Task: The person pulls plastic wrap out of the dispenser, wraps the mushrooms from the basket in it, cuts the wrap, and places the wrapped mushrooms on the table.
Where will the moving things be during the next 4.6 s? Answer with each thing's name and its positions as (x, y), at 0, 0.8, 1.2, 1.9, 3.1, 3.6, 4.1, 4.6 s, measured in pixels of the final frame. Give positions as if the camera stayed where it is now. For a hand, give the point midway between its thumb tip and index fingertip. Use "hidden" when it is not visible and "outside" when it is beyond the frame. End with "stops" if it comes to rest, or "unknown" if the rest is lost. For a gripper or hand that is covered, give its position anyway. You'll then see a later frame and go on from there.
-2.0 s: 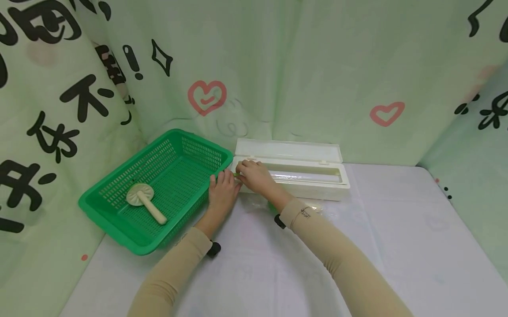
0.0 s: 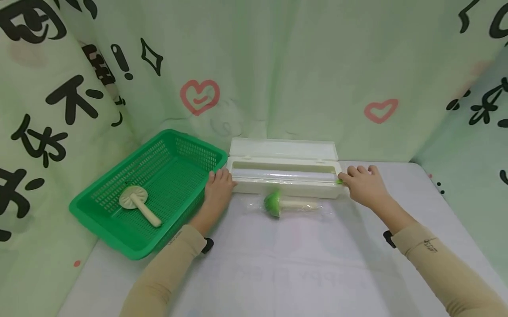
left hand: (240, 180) (239, 181) (243, 184) (249, 201) (267, 208) (264, 203) (286, 205) (288, 209)
right hand: (347, 181) (331, 183) (332, 185) (329, 210) (313, 206) (308, 206) stops

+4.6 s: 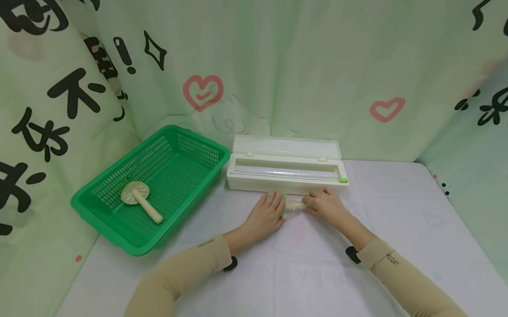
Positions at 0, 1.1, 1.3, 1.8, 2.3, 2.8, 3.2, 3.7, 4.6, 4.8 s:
green-capped toy mushroom: (291, 206) (290, 210) (290, 209) (290, 209) (288, 210) (285, 209) (281, 209) stops
clear plastic wrap sheet: (292, 208) (297, 212) (296, 211) (293, 211) (289, 211) (285, 210) (281, 210) stops
right hand: (310, 205) (325, 222) (326, 218) (317, 208) (310, 206) (296, 211) (290, 206) stops

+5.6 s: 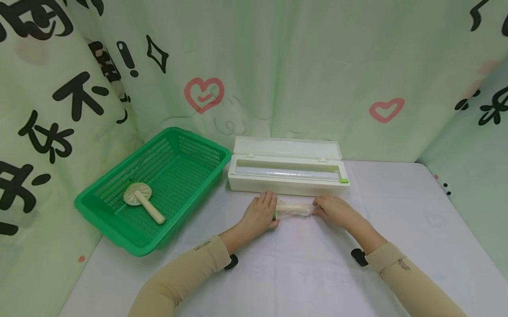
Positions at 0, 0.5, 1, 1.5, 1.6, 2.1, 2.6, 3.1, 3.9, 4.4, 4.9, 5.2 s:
green-capped toy mushroom: (289, 210) (289, 208) (289, 208) (282, 207) (281, 208) (281, 206) (281, 204) (281, 204) (357, 205) (398, 212) (396, 210) (394, 209)
clear plastic wrap sheet: (294, 210) (292, 208) (290, 209) (282, 208) (281, 208) (281, 206) (281, 204) (281, 204) (357, 205) (398, 212) (396, 210) (394, 209)
left hand: (283, 207) (284, 207) (285, 207) (285, 206) (284, 205) (279, 202) (279, 199) (272, 201) (345, 203) (383, 209) stops
right hand: (320, 208) (318, 208) (311, 209) (293, 208) (293, 208) (293, 206) (293, 205) (306, 204) (381, 209) (415, 215) stops

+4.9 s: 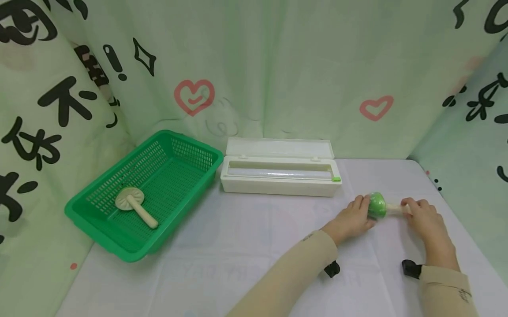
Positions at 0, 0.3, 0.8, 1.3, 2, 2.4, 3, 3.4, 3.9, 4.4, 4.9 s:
clear plastic wrap sheet: (387, 207) (383, 207) (379, 205) (381, 216) stops
clear plastic wrap sheet: hidden hidden hidden hidden (281, 175) (282, 175) (281, 175) (281, 174) (281, 171) (281, 168) (282, 165)
left hand: (376, 208) (373, 207) (362, 199) (284, 176) (247, 173) (246, 174) (244, 172) (241, 170) (240, 165) (237, 160) (236, 155)
right hand: (406, 208) (404, 208) (404, 202) (354, 175) (329, 180) (329, 180) (329, 178) (331, 171) (334, 164) (338, 158) (344, 151)

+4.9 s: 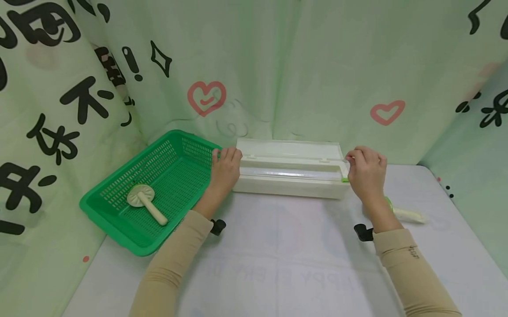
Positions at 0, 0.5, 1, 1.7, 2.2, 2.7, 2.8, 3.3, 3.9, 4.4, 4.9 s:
clear plastic wrap sheet: (291, 166) (293, 163) (295, 160) (299, 154) (302, 151) (303, 153) (303, 157) (300, 196) (291, 227) stops
left hand: (245, 155) (244, 150) (243, 143) (240, 134) (241, 128) (241, 129) (241, 133) (238, 194) (242, 252) (241, 260) (243, 263)
right hand: (354, 155) (359, 149) (366, 142) (378, 130) (388, 126) (396, 129) (397, 136) (394, 206) (364, 270) (350, 278) (346, 279)

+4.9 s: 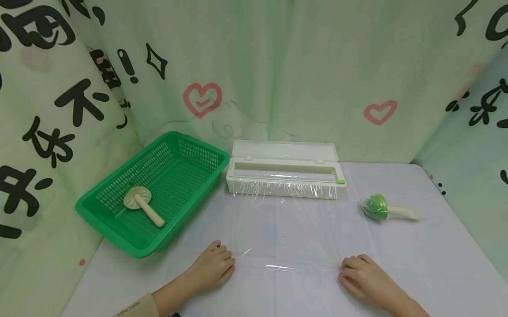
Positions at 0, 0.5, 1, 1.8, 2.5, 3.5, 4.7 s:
toy mushroom with cream gills and stem: (143, 204) (143, 204) (143, 204) (145, 207) (148, 204) (162, 184) (284, 236)
left hand: (241, 263) (240, 259) (210, 215) (153, 202) (155, 197) (162, 181) (279, 232)

